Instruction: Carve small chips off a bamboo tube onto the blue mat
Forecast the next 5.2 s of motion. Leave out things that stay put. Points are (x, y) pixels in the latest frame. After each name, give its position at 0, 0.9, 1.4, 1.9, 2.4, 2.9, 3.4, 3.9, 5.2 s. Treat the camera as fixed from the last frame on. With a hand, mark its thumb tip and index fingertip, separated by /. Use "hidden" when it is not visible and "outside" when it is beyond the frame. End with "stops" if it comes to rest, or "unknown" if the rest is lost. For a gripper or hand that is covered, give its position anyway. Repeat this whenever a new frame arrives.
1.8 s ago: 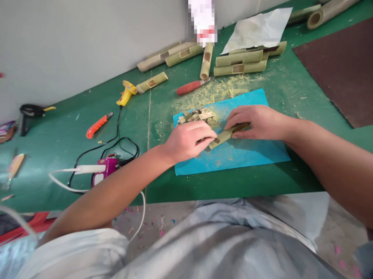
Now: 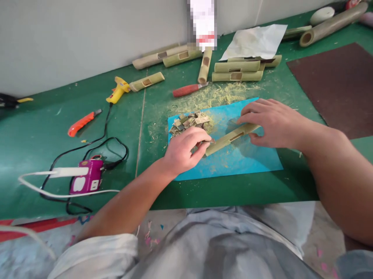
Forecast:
green bamboo tube with notch: (232, 137) (227, 142) (237, 125) (268, 63) (254, 66) (257, 78) (262, 85) (273, 95) (231, 138)
small worn sandpaper scrap: (210, 142) (206, 139) (201, 131) (202, 138) (202, 138) (202, 138) (201, 138) (201, 136) (208, 137)
left hand: (207, 143)/(212, 140) (200, 139)/(205, 135) (194, 136)/(200, 132) (196, 138)/(203, 134) (198, 140)/(203, 135) (198, 141)/(203, 136) (197, 139)/(202, 135) (197, 139)/(201, 133) (204, 142)/(208, 141)
right hand: (250, 134)/(236, 125) (228, 145)/(223, 140) (237, 127)/(230, 127) (229, 96)/(239, 103) (222, 104)/(240, 106) (228, 101)/(242, 109) (236, 107)/(248, 115) (249, 107)/(246, 113) (244, 127)/(239, 117)

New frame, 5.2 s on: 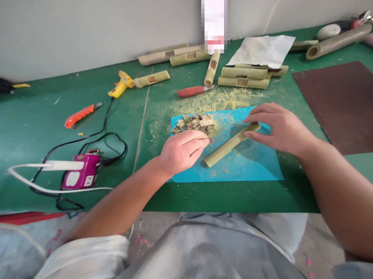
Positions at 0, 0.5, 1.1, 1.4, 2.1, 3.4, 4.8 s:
brown sandpaper strip: (254, 67) (254, 67) (254, 67) (254, 67) (254, 67) (228, 87) (206, 135)
left hand: (206, 146)/(210, 145) (208, 147)/(212, 145) (207, 145)/(211, 145) (205, 143)/(208, 143) (210, 149)/(215, 147) (179, 115)/(180, 115) (189, 125)/(199, 127)
right hand: (246, 134)/(241, 124) (242, 141)/(237, 127) (240, 141)/(232, 126) (239, 143)/(230, 130) (243, 132)/(238, 123) (246, 112)/(246, 116) (221, 148)/(223, 155)

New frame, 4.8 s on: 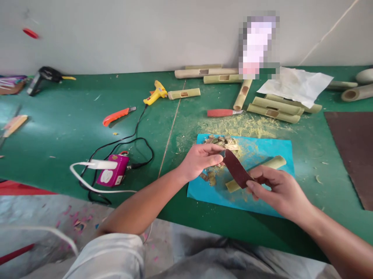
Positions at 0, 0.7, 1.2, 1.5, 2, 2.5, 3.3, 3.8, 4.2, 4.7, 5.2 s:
brown sandpaper strip: (237, 169) (232, 172) (238, 183) (242, 184) (257, 201) (263, 198) (266, 211) (251, 194) (252, 195) (280, 172) (285, 140)
small brown sandpaper piece: hidden hidden hidden hidden hidden hidden hidden hidden hidden (206, 148) (204, 160)
left hand: (224, 158)/(227, 155) (231, 167)/(222, 163) (238, 173)/(234, 164) (236, 163)/(233, 166) (249, 179)/(240, 181) (248, 172)/(240, 181) (252, 181)/(244, 186) (252, 186)/(252, 162) (234, 171)/(233, 171) (208, 149)/(208, 151) (212, 163)/(212, 165)
right hand: (247, 182)/(247, 187) (229, 180)/(232, 163) (238, 166)/(243, 168) (244, 162)/(245, 165) (252, 174)/(251, 175) (252, 170)/(251, 172) (258, 175)/(261, 184) (244, 190)/(247, 197) (249, 197)/(256, 208) (273, 167)/(272, 172) unknown

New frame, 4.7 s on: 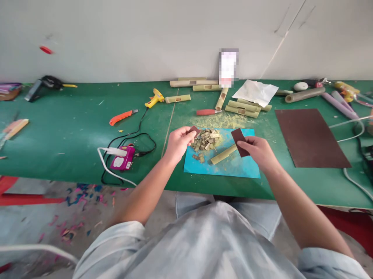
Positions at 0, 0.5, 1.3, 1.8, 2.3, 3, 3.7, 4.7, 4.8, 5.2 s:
brown sandpaper strip: (240, 143) (243, 125) (247, 101) stops
small brown sandpaper piece: (195, 132) (194, 140) (225, 120) hidden hidden (199, 129) (233, 126) (229, 140) stops
left hand: (196, 132)/(196, 134) (199, 140)/(199, 144) (226, 119)/(226, 122) unknown

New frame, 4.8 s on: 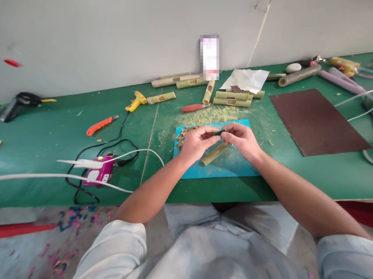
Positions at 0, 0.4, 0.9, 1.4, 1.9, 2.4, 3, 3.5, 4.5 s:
small brown sandpaper piece: (220, 133) (219, 133) (219, 134) (219, 134) (217, 135) (218, 135) (218, 136) (213, 130) (208, 148)
left hand: (221, 138)/(220, 132) (218, 134)/(220, 134) (218, 133)/(218, 136) (217, 135)/(219, 132) (215, 134)/(216, 137) (216, 136)/(215, 139) (217, 137)/(215, 140) (212, 131)/(212, 129) (209, 149)/(212, 147)
right hand: (221, 134)/(223, 134) (221, 132)/(223, 136) (220, 132)/(222, 137) (220, 134)/(222, 137) (220, 134)/(221, 137) (218, 138)/(221, 138) (219, 138)/(221, 140) (229, 128)/(227, 127) (229, 146)/(224, 142)

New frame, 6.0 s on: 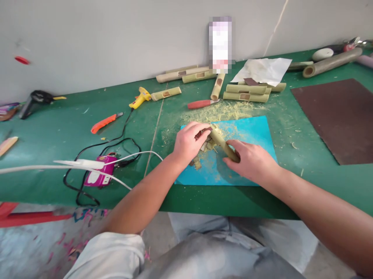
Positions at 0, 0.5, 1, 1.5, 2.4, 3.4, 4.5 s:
left hand: (209, 131)/(211, 128) (212, 134)/(213, 129) (215, 137)/(216, 134) (215, 139)/(216, 135) (215, 137)/(215, 136) (216, 138)/(216, 137) (212, 136)/(214, 132)

